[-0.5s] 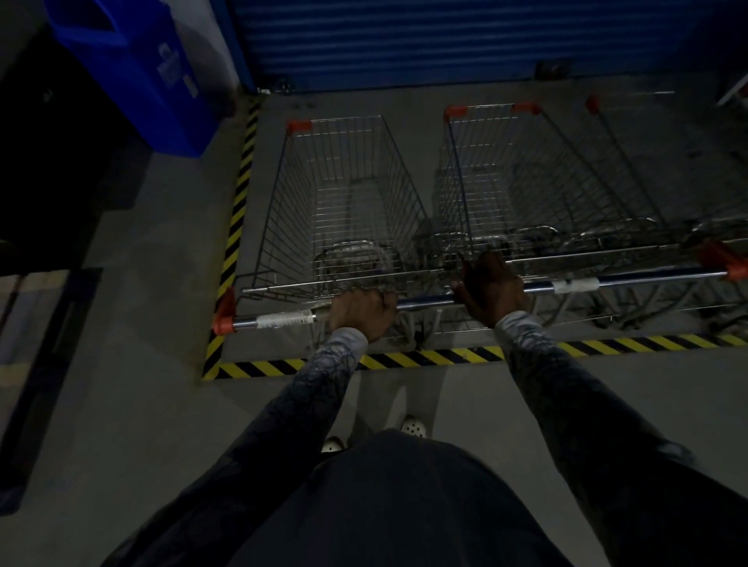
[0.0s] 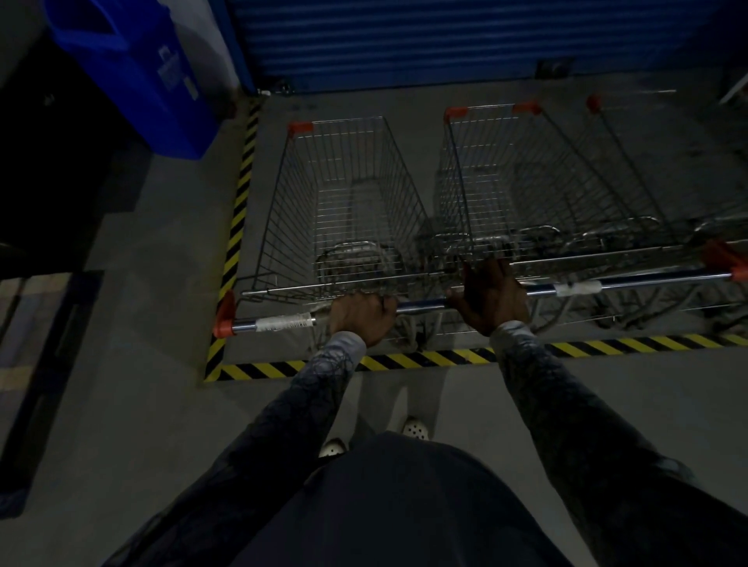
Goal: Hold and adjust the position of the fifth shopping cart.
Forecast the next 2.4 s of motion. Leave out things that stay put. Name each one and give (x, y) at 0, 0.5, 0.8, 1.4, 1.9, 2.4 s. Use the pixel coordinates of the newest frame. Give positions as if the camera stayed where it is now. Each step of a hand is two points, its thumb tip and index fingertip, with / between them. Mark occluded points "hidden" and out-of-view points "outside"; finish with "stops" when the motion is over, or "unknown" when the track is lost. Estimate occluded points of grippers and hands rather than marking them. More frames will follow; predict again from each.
right hand: (449, 290)/(466, 266) (461, 276)/(471, 279) (465, 276)/(470, 278) (489, 270)/(492, 276) (479, 269)/(477, 260) (484, 265)/(479, 263)

